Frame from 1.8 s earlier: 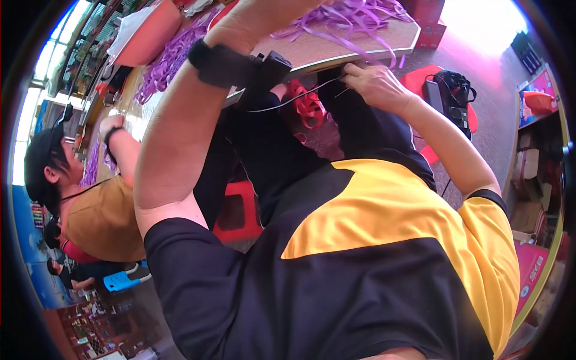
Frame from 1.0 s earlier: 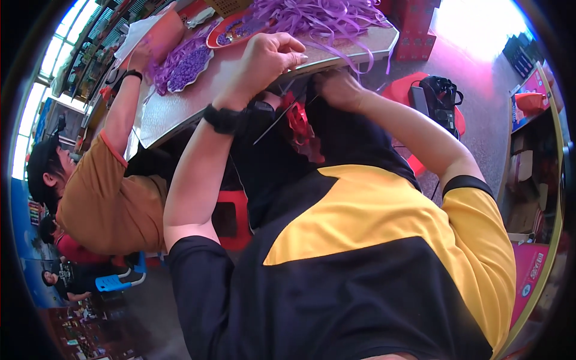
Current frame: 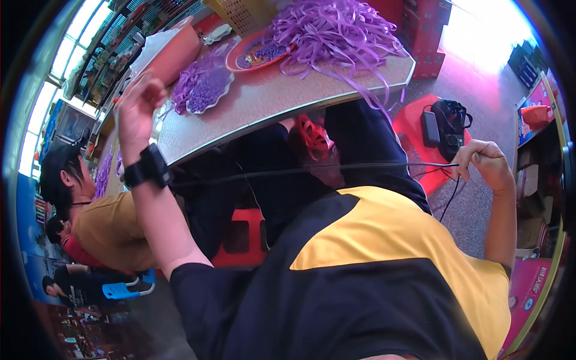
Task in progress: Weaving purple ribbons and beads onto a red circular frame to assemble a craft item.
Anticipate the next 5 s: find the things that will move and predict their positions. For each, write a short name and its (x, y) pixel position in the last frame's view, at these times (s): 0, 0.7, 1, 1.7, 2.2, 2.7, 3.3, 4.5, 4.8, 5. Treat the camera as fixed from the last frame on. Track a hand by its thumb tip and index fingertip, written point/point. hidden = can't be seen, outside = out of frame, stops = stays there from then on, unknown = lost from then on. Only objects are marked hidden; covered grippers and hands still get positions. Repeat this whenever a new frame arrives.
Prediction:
thin black cable: (324, 168) (287, 193) (287, 193) (287, 193) (287, 193) (287, 193) (287, 193) (287, 193) (287, 193) hidden
looped purple ribbon: (371, 95) (371, 95) (354, 108) hidden hidden hidden hidden hidden hidden hidden
thin metal needle: hidden hidden hidden hidden hidden (287, 61) (285, 53) (267, 70) (272, 72) (273, 73)
left hand: (144, 79)/(154, 71) (279, 93)/(281, 91) (277, 99)/(279, 96) (274, 103)/(276, 100) (265, 83)/(260, 70) (237, 98)/(232, 87) (235, 91)/(231, 86) (249, 77)/(254, 75) (255, 76)/(261, 72) (257, 76)/(263, 72)
right hand: (471, 158)/(462, 166) (391, 93)/(375, 81) (350, 88)/(341, 82) outside (284, 44)/(285, 44) (293, 58)/(292, 60) (294, 52)/(294, 55) (286, 65)/(277, 64) (286, 69)/(278, 67) (289, 68)/(281, 67)

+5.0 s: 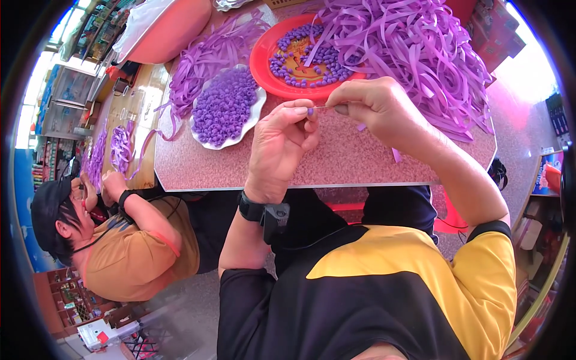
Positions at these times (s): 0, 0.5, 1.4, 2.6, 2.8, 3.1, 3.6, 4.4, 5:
thin metal needle: (323, 107) (323, 101) (329, 106) (324, 123) (324, 125) (326, 126) (327, 121) (332, 117) (332, 115)
small purple bead: (311, 111) (312, 102) hidden (309, 126) (307, 129) (310, 129) (315, 120) (321, 121) (344, 115)
left hand: (297, 110)/(307, 103) (303, 108)/(308, 95) (312, 109)/(318, 98) (317, 130)/(312, 120) (313, 133)/(308, 123) (321, 134)/(311, 124) (314, 125)/(321, 111) (317, 125)/(319, 114) (247, 148)/(237, 133)
right hand: (348, 107)/(337, 101) (350, 101)/(337, 94) (351, 107)/(341, 101) (344, 123)/(337, 117) (342, 131)/(337, 124) (343, 128)/(338, 122) (342, 127)/(335, 123) (350, 115)/(344, 109) (352, 115)/(333, 109)

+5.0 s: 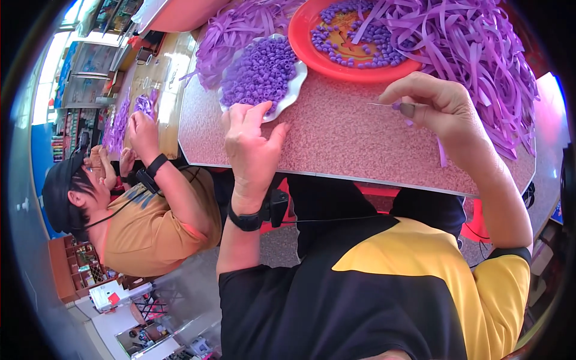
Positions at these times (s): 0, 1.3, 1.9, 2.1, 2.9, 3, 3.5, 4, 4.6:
thin metal needle: (383, 104) (375, 94) (376, 98) (377, 96) (378, 97) (380, 98) (407, 73) (431, 51) (425, 51)
left hand: (281, 126)/(270, 109) (346, 96)/(357, 89) unknown
right hand: (404, 108)/(384, 98) (399, 102)/(389, 94) (400, 104)/(392, 95) (402, 102)/(392, 92) (400, 100)/(393, 92) (401, 101)/(393, 93) (447, 69)/(427, 55) (447, 57)/(432, 49) (444, 56)/(429, 48)

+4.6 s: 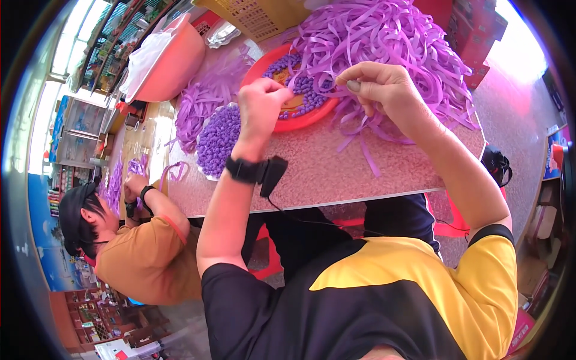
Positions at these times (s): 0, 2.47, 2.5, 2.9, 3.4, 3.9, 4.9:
thin metal needle: (334, 86) (327, 130) (327, 130) (322, 145) (323, 144) (323, 141) hidden
purple ribbon strip: (294, 79) (333, 134) (332, 134) (335, 144) (332, 145) (329, 144) (311, 130)
left hand: (290, 98)/(283, 96) (311, 152)/(316, 149) (310, 152)/(314, 149) (316, 154)/(320, 150) (316, 152)/(317, 150) (311, 147)/(312, 146) (285, 129)/(290, 135)
right hand: (349, 85)/(338, 83) (347, 129)/(334, 125) (348, 129)/(334, 124) (342, 139)/(329, 134) (346, 138)/(332, 132) (340, 136)/(334, 130) (427, 52)/(415, 42)

